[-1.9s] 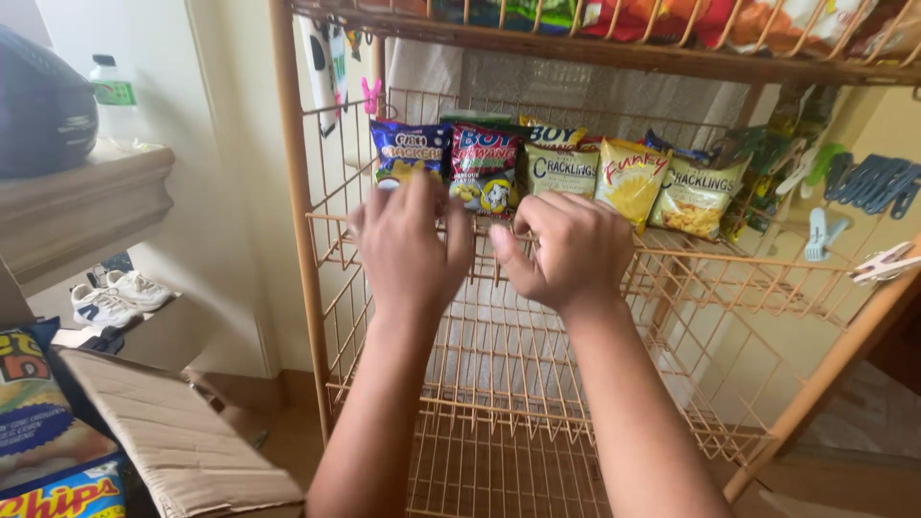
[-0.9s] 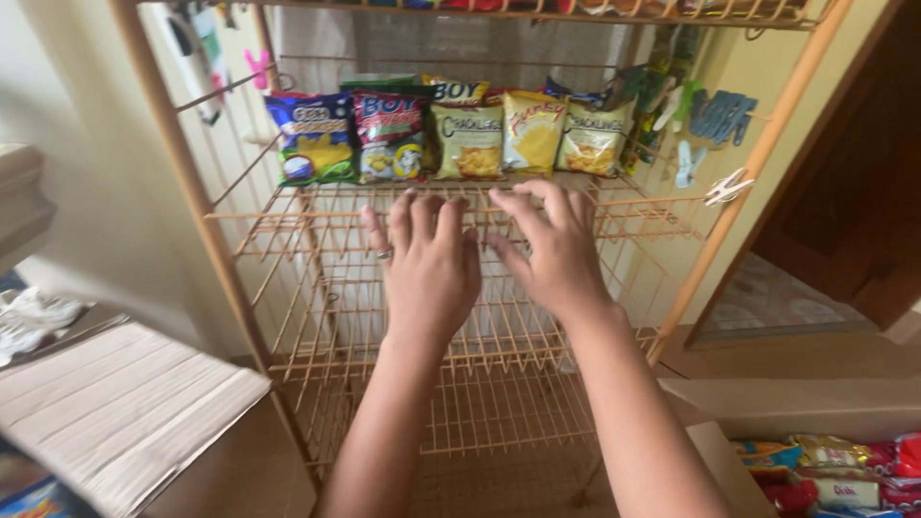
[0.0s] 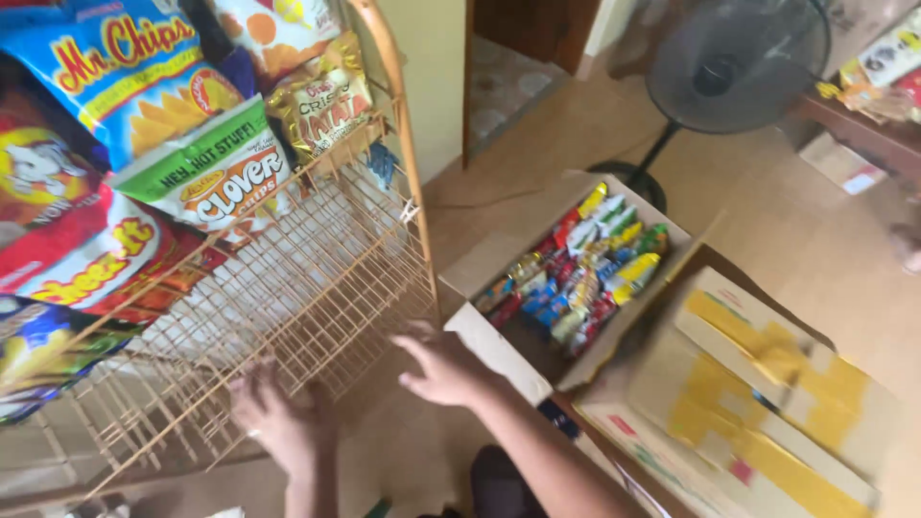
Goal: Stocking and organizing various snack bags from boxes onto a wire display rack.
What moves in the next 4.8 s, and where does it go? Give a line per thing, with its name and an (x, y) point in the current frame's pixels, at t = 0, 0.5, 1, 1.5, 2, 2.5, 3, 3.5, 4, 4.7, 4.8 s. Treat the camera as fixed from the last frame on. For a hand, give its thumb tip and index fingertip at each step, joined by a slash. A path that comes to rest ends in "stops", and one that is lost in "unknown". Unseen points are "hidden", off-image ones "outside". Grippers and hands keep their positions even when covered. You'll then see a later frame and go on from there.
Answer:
small red Bread Pan snack bag: (505, 309) (505, 309) (505, 309) (512, 319) (522, 300) (431, 356) (361, 463) (347, 507) outside (356, 449) (353, 424)
left hand: (310, 382)/(269, 362) (532, 369)/(526, 351) (540, 321)/(525, 304) (535, 318)/(515, 303) (525, 271)/(526, 262) (391, 335)/(401, 335) outside/(298, 496) outside outside outside outside
right hand: (403, 379)/(394, 336) (551, 329)/(549, 296) (539, 297)/(530, 278) (534, 305)/(522, 287) (538, 297)/(535, 237) (423, 349)/(421, 310) (329, 486)/(326, 479) outside outside outside/(338, 485) (350, 482)/(337, 447)

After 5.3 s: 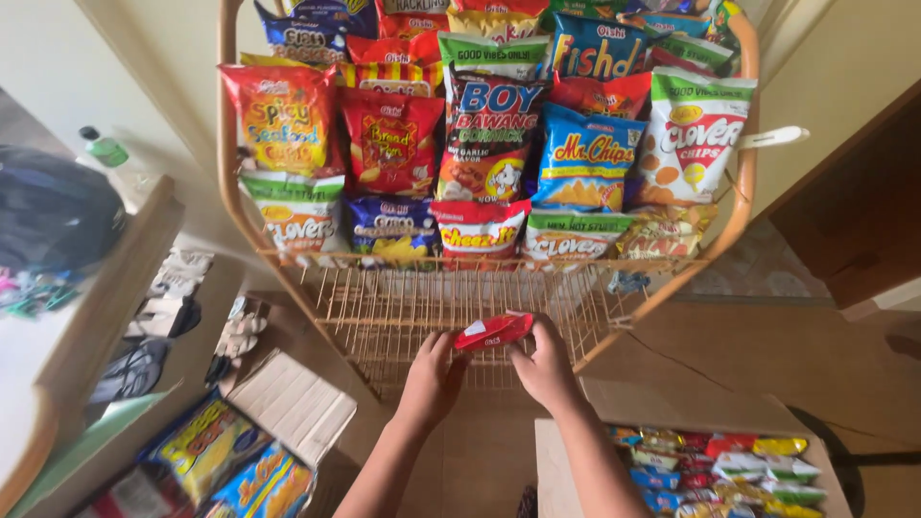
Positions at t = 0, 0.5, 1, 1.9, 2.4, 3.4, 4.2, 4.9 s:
small red Bread Pan snack bag: (494, 334) (482, 308) (495, 288) (497, 254) (492, 240) stops
left hand: (465, 352)/(462, 326) (470, 312)/(456, 300) (478, 289)/(467, 280) (482, 258)/(475, 248) (476, 253)/(478, 242) (473, 291)/(487, 259) (472, 282)/(481, 261) (468, 282)/(474, 263)
right hand: (507, 341)/(509, 315) (491, 323)/(493, 296) (501, 296)/(509, 274) (506, 263)/(513, 262) (499, 249)/(504, 244) (499, 269)/(501, 257) (499, 268)/(506, 255) (494, 273)/(501, 234)

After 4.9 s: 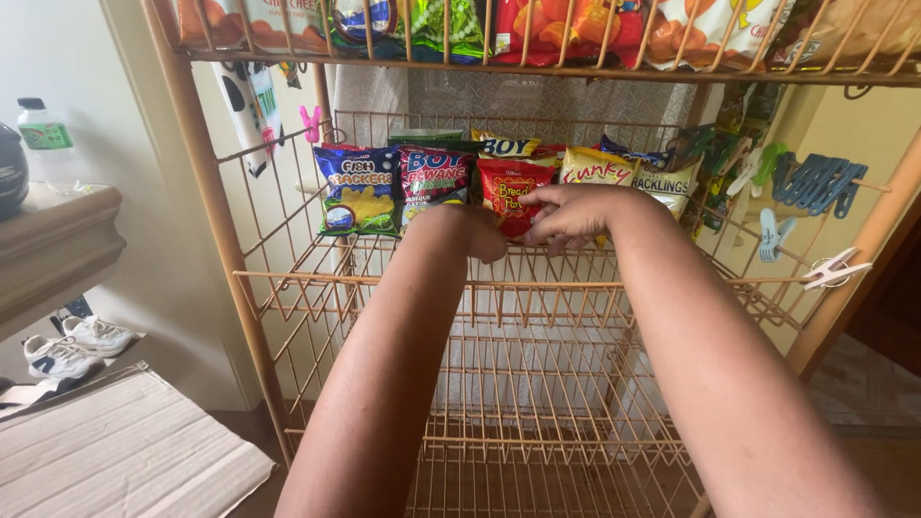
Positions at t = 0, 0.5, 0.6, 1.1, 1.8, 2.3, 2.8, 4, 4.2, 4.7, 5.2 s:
left hand: (482, 260)/(488, 246) (471, 242)/(481, 240) (475, 241)/(489, 239) (483, 236)/(491, 229) (493, 253)/(489, 238) (565, 222)/(556, 226) outside outside outside outside outside
right hand: (526, 242)/(525, 199) (526, 247)/(517, 217) (526, 247)/(517, 213) (526, 244)/(521, 230) (522, 219)/(527, 221) (611, 212)/(601, 246) outside outside outside outside outside/(835, 129)

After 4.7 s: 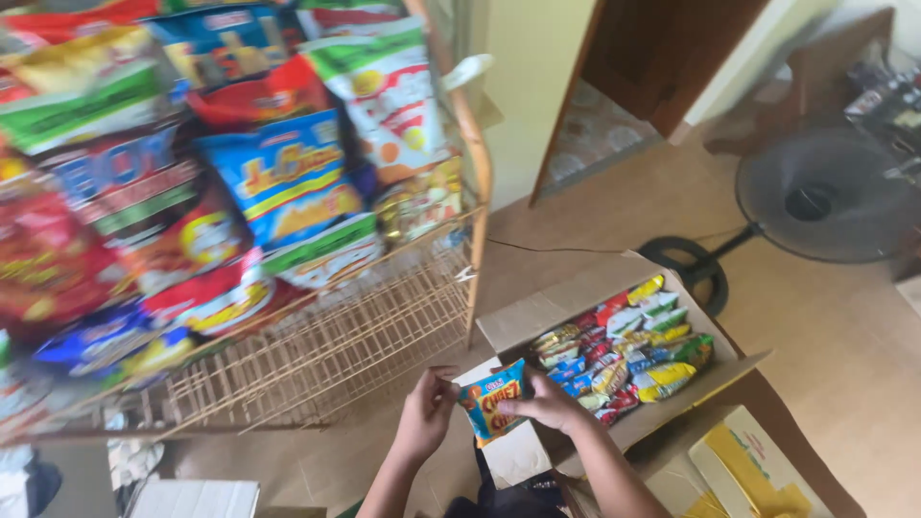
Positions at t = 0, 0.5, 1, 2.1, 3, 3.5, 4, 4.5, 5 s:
teal and orange Cheez Chips bag: (494, 400) (386, 444) (342, 498) (315, 485) (319, 489) (340, 478) (340, 488) (335, 469) (342, 458)
left hand: (461, 393)/(457, 374) (252, 500)/(245, 504) outside outside outside outside outside outside outside
right hand: (498, 409)/(497, 371) (328, 507)/(335, 468) outside outside outside outside outside outside outside

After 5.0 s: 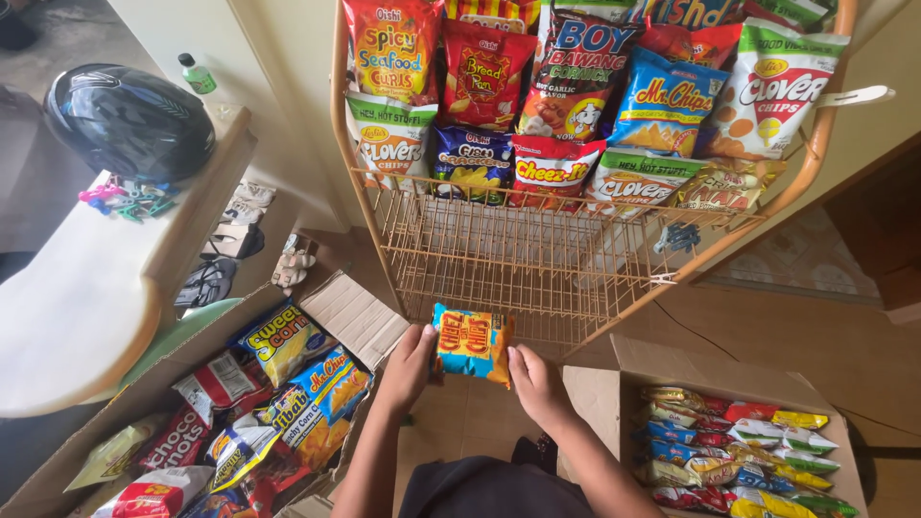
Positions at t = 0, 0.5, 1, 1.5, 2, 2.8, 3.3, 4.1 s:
teal and orange Cheez Chips bag: (472, 344) (463, 337) (450, 350) (454, 358) (504, 298) (587, 217) (601, 196) (583, 213)
left hand: (424, 327)/(440, 339) (418, 322)/(417, 341) (424, 329)/(420, 341) (425, 327)/(415, 334) (492, 310)/(479, 281) (570, 251)/(560, 229) (568, 257)/(566, 230) (557, 260)/(555, 242)
right hand: (511, 352)/(512, 371) (504, 348)/(513, 372) (503, 339)/(503, 360) (470, 367)/(474, 348) (509, 325)/(534, 285) (596, 229)/(601, 206) (605, 212)/(617, 193) (589, 220)/(599, 227)

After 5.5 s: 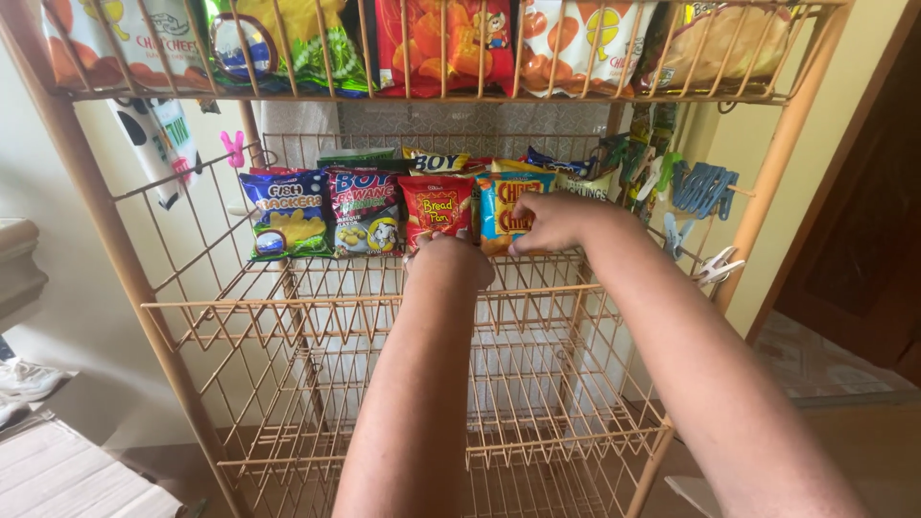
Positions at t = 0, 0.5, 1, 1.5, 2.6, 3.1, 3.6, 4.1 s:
left hand: (479, 266)/(459, 228) (464, 264)/(440, 220) (468, 261)/(447, 219) (462, 259)/(448, 242) (476, 256)/(470, 238) (508, 207)/(500, 209) outside outside
right hand: (516, 255)/(520, 217) (508, 279)/(507, 215) (515, 275)/(498, 213) (506, 271)/(507, 248) (514, 268)/(527, 264) (537, 249)/(542, 255) outside outside

